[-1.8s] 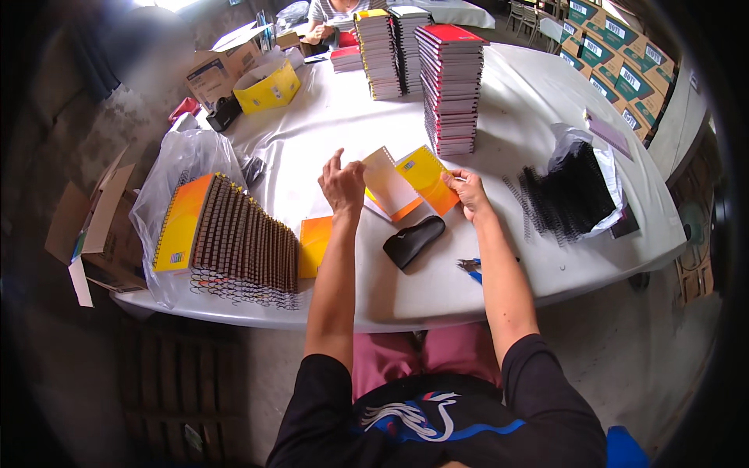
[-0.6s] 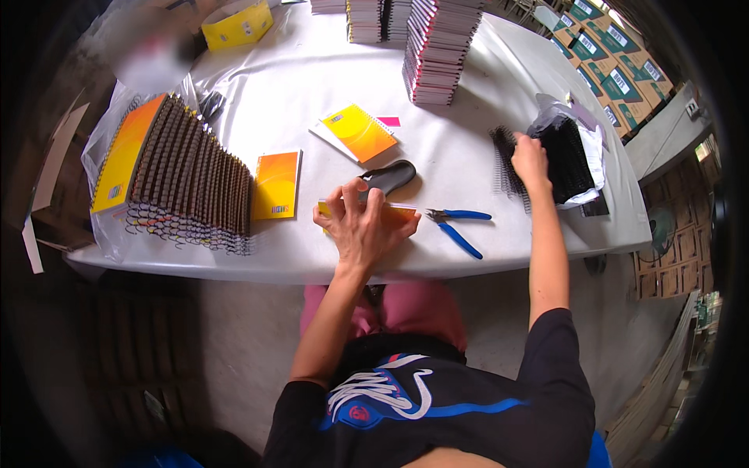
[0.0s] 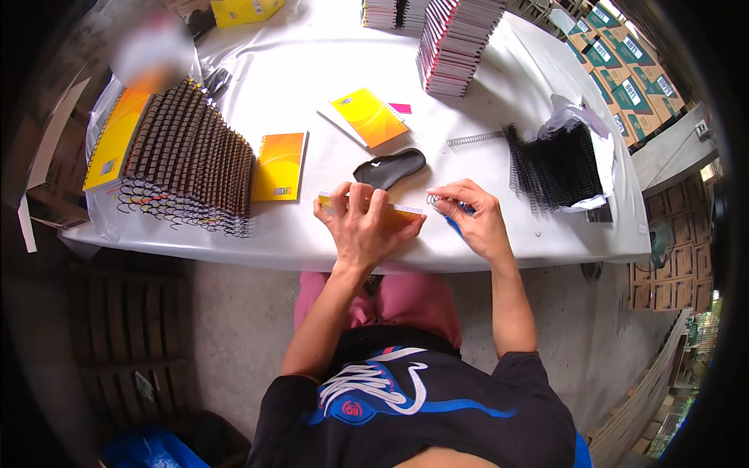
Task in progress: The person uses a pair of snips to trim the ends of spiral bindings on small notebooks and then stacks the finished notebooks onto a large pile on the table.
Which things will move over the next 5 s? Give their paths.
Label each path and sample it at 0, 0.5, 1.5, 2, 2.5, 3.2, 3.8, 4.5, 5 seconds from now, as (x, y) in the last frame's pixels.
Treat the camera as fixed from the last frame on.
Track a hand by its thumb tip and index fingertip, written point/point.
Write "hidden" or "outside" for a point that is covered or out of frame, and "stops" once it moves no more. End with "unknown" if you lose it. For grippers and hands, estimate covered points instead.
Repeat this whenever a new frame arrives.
blue-handled snips: (456, 215) (456, 215) (456, 215) (456, 215) (456, 215) (456, 215) (456, 215) (400, 215) (405, 220)
black rubber sole: (390, 168) (390, 168) (432, 217) (426, 227) (423, 221) (416, 197) (408, 159) (409, 166) (409, 166)
yellow-orange notebook: (372, 213) (373, 210) (384, 223) (383, 217) (375, 207) (391, 220) (393, 217) (376, 193) (380, 198)
black spiral coil: (442, 204) (440, 215) (444, 229) (465, 229) (443, 230) (407, 216) (397, 204) (385, 184) (393, 189)
left hand: (416, 216)/(383, 203) (417, 223)/(383, 203) (411, 229)/(373, 207) (406, 228)/(374, 204) (402, 225)/(365, 198) (403, 229)/(342, 185) (374, 200)/(342, 187) (365, 201)/(284, 169) (368, 206)/(293, 175)
right hand: (437, 207)/(431, 193) (429, 223)/(421, 208) (435, 221)/(426, 206) (428, 211)/(418, 205) (424, 206)/(410, 196) (394, 200)/(380, 186) (432, 173)/(423, 150) (393, 243)/(390, 208) (397, 247)/(394, 210)

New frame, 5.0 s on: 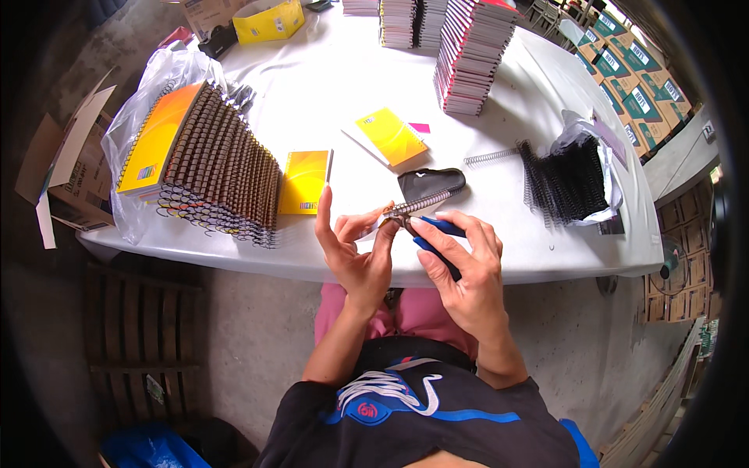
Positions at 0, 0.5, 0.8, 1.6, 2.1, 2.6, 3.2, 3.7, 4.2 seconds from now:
blue-handled snips: (428, 233) (419, 269) (462, 234) hidden hidden (507, 233) stops
yellow-orange notebook: (404, 213) (397, 192) (384, 202) (189, 56) (166, 134) (154, 141) (158, 134) stops
yellow-orange notebook: (387, 137) (387, 137) (387, 137) (387, 137) (387, 137) (387, 137) (390, 137) (392, 136) (410, 140)
black spiral coil: (415, 205) (404, 190) (389, 182) (163, 46) (195, 135) (182, 141) hidden hidden hidden
left hand: (393, 220)/(324, 189) (388, 224)/(343, 206) (341, 206)/(300, 189) (112, 197)/(92, 186) (122, 189)/(115, 164) (133, 189)/(112, 168) (302, 250)/(251, 218) (374, 152)/(375, 143) (394, 161)/(384, 131)
right hand: (420, 258)/(417, 223) (432, 255)/(403, 243) (460, 241)/(461, 217) outside (120, 102)/(114, 76) (188, 60)/(184, 75) (393, 136)/(413, 120) (401, 138)/(400, 127) (425, 146)/(401, 132)

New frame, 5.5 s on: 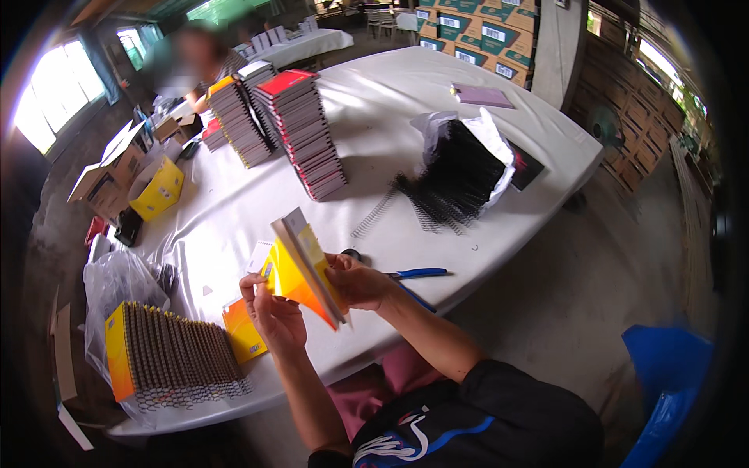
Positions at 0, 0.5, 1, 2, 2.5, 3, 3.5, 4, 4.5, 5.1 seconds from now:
black rubber sole: (351, 257) (351, 257) (351, 257) (351, 257) (351, 257) (351, 257) (351, 257) (351, 257) (351, 257) (338, 272)
yellow-orange notebook: (304, 271) (328, 228) (295, 239) (346, 318) (349, 321) (320, 323) (339, 322) (337, 320) (347, 322) (353, 321)
black spiral coil: (373, 215) (373, 215) (373, 215) (375, 213) (414, 258) (400, 280) (385, 303) (384, 306) (386, 308) (400, 312)
left hand: (260, 286)/(258, 278) (269, 266)/(271, 255) (266, 255)/(277, 245) (371, 313)/(345, 308) (353, 320)/(335, 306) (345, 321)/(332, 307) (369, 314)/(330, 313) (364, 314)/(332, 312) (374, 321)/(328, 306) (369, 321)/(330, 316)
right hand: (328, 269)/(303, 261) (323, 229)/(324, 218) (294, 240)/(293, 228) (375, 199)/(387, 186) (403, 273)/(380, 236) (377, 303)/(362, 289) (379, 313)/(367, 301) (373, 318)/(362, 309) (371, 307)/(362, 295) (358, 267)/(340, 265)

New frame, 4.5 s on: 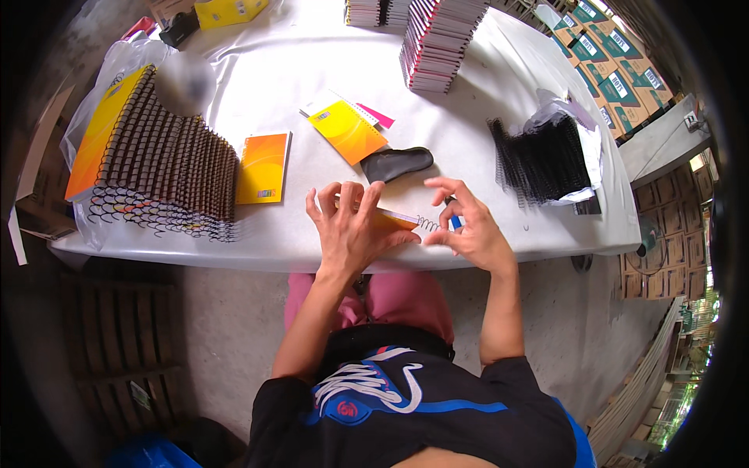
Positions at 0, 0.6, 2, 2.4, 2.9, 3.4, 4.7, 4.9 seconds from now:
blue-handled snips: (454, 218) (454, 218) (454, 218) (454, 218) (454, 218) (458, 222) (396, 267) (389, 255)
black rubber sole: (396, 163) (392, 164) (428, 225) (383, 188) (373, 185) (424, 150) stops
yellow-orange notebook: (372, 218) (378, 220) (375, 218) (386, 219) (385, 221) (382, 217) (376, 177) (376, 171)
black spiral coil: (438, 226) (446, 239) (430, 239) (406, 221) (399, 221) (392, 202) (388, 175) (387, 168)
left hand: (413, 231)/(381, 189) (412, 229)/(376, 200) (400, 232)/(358, 193) (397, 228)/(345, 183) (399, 230)/(343, 182) (361, 198)/(337, 184) (352, 212)/(320, 200) (352, 202)/(306, 188)
right hand: (429, 216)/(424, 198) (423, 171)/(409, 158) (427, 210)/(411, 200) (405, 199)/(384, 184) (394, 200)/(372, 183) (446, 187)/(450, 155) (409, 267)/(384, 245) (404, 264)/(386, 239)

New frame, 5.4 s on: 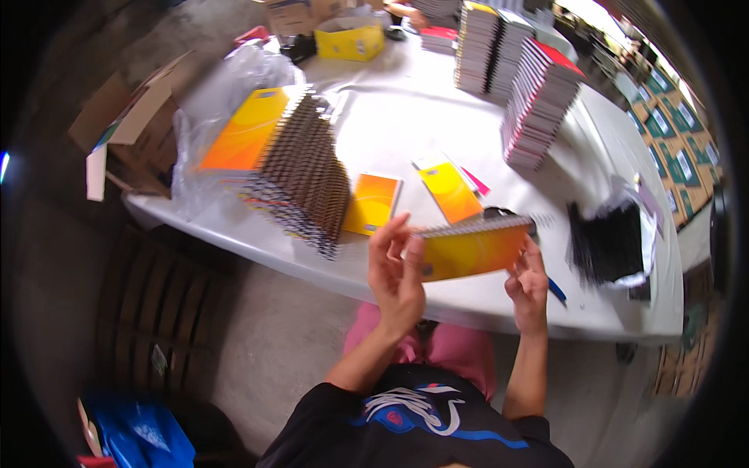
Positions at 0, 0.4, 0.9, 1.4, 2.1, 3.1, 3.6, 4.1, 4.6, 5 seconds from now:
yellow-orange notebook: (470, 250) (316, 95) (249, 127) stops
yellow-orange notebook: (449, 191) (449, 191) (448, 190) (446, 189) (479, 180) (464, 176) (484, 177) (466, 182) (464, 185) (483, 182)
loose yellow-orange cover sheet: hidden hidden hidden hidden hidden hidden hidden (441, 166) (428, 162) (439, 185)
black spiral coil: (480, 226) (277, 59) (229, 118) stops
left hand: (415, 242)/(399, 214) (178, 216)/(156, 189) (206, 156)/(205, 132) (442, 261)/(427, 219) (458, 209)/(436, 185) (443, 184)/(447, 171) (438, 179)/(428, 166) (437, 178)/(440, 160) (427, 185)/(435, 178) (429, 198)/(435, 178)
right hand: (503, 274)/(517, 231) (365, 37)/(367, 22) (268, 91)/(274, 83) (442, 178)/(466, 169) (471, 177)/(475, 169) (478, 185)/(464, 176) (482, 179)/(476, 172) (472, 186)/(461, 174) (464, 185)/(462, 176) (475, 176)/(482, 171)

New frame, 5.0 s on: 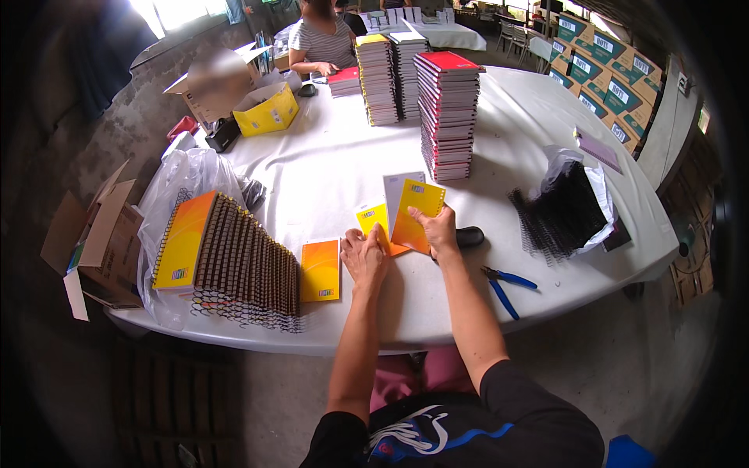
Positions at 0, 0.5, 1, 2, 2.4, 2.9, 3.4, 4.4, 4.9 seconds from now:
yellow-orange notebook: (414, 213) (420, 279) (432, 304) (410, 292) (405, 292) (410, 289) (409, 295) (414, 290) (422, 293)
black spiral coil: hidden hidden hidden (530, 213) (522, 239) (440, 297) (476, 287) (467, 288) (473, 291)
left hand: (374, 244)/(374, 222) (406, 285)/(382, 256) (408, 309)/(411, 283) (454, 296)/(428, 268) (442, 297)/(418, 268) (416, 305)/(404, 267) (449, 306)/(431, 278) (454, 294)/(430, 262) (444, 295)/(425, 261)
right hand: (408, 208)/(414, 200) (432, 280)/(435, 272) (453, 309)/(450, 294) (533, 199)/(531, 191) (500, 242)/(500, 211) (435, 296)/(430, 259) (457, 295)/(461, 257) (464, 287)/(455, 281) (460, 294)/(457, 267)

